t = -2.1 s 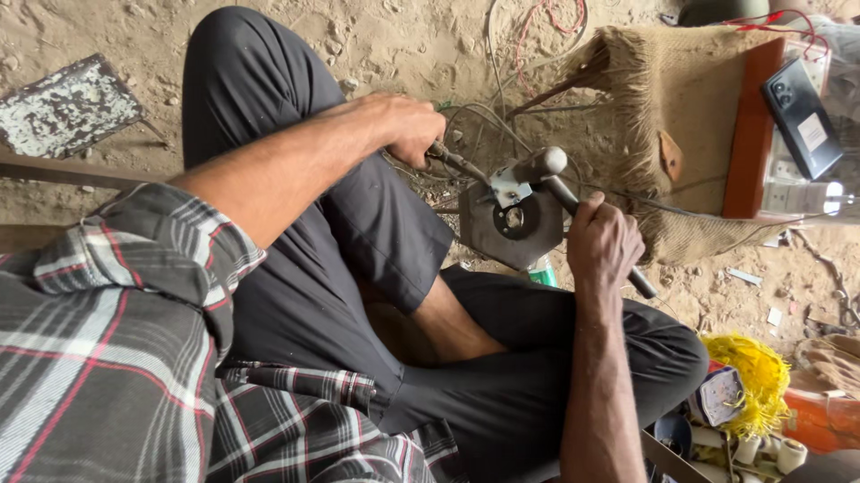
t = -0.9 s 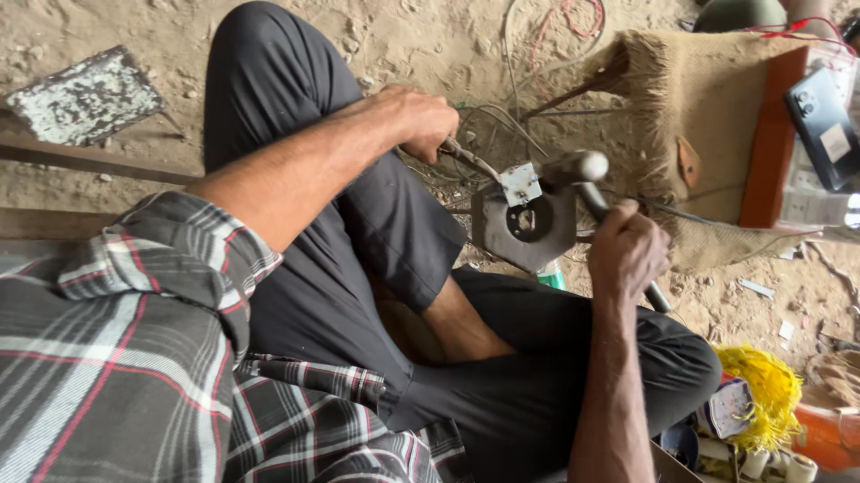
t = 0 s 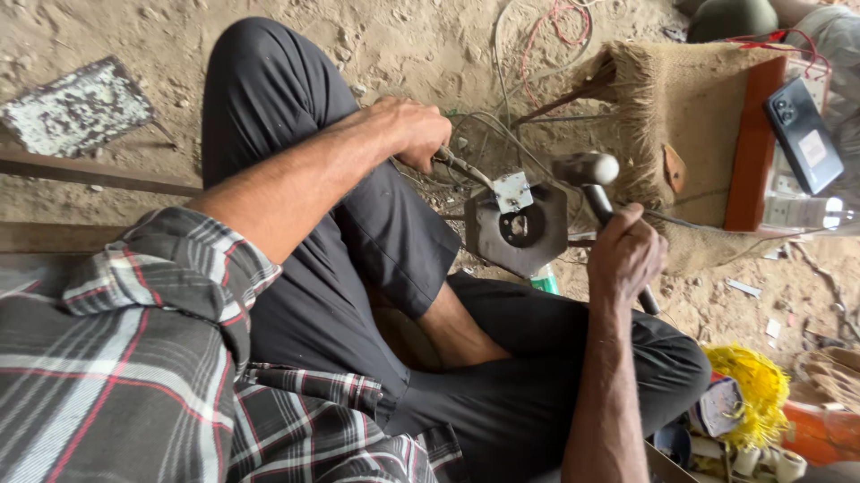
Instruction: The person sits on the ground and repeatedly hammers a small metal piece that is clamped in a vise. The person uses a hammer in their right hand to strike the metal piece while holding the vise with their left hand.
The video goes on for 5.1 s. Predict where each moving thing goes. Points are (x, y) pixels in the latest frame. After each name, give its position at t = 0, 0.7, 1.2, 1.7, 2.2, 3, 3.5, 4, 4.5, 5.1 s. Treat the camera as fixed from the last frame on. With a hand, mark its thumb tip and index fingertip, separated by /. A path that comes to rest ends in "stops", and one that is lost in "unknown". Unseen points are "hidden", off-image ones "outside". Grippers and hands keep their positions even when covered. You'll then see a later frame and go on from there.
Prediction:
ball-peen hammer: (603, 215) (568, 218) (570, 221) (570, 222) (569, 222) (566, 213) (582, 216) (583, 220) (578, 212) (549, 209)
right hand: (631, 205)/(608, 236) (592, 199)/(586, 244) (589, 201)/(583, 246) (590, 205)/(584, 245) (581, 204)/(572, 237) (593, 201)/(584, 239) (601, 206)/(591, 226) (602, 197)/(586, 220) (599, 205)/(590, 239) (578, 198)/(569, 229)

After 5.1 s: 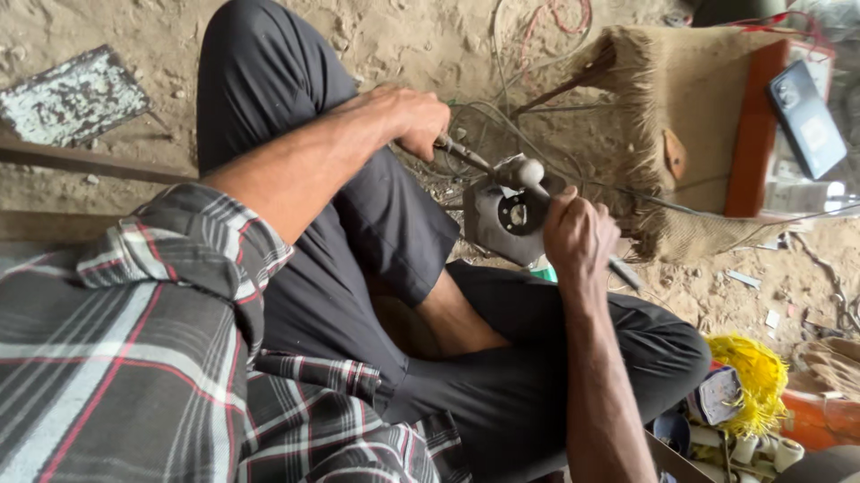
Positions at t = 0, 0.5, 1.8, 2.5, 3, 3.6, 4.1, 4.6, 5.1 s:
ball-peen hammer: (552, 204) (565, 213) (560, 202) (565, 205) (566, 207) (565, 206) (571, 204) (560, 209) (577, 210)
metal locking pliers: (458, 150) (458, 150) (465, 163) (464, 163) (464, 165) (466, 166) (467, 154) stops
small pale metal plate: (508, 173) (510, 169) (518, 191) (519, 190) (518, 192) (520, 192) (519, 184) (519, 174) (519, 182)
left hand: (424, 156)/(426, 146) (425, 157)/(427, 140) (428, 163)/(427, 159) (442, 179)/(439, 163) (449, 181)/(436, 166) (454, 184)/(441, 172) (430, 161)/(430, 160) (432, 164)/(445, 153) (431, 165)/(441, 151)
right hand: (582, 193)/(573, 225) (594, 197)/(587, 226) (544, 193)/(560, 199) (541, 192)/(558, 206) (543, 195)/(560, 206) (543, 193)/(561, 210) (573, 185)/(573, 208) (570, 188)/(567, 229) (594, 186)/(578, 221)

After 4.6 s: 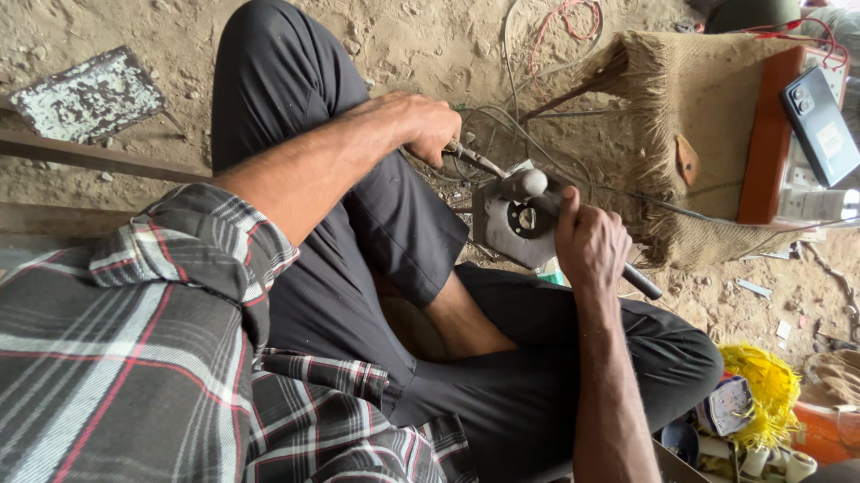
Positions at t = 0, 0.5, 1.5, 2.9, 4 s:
ball-peen hammer: (560, 211) (578, 212) (563, 211) (579, 210) (572, 207)
left hand: (432, 165)/(444, 154) (431, 166)/(441, 152) (429, 164)/(432, 159) (432, 159)/(444, 141) (433, 158)/(435, 139)
right hand: (570, 190)/(568, 231) (594, 187)/(578, 222) (579, 187)/(576, 230) (603, 187)/(587, 225) (594, 186)/(586, 226)

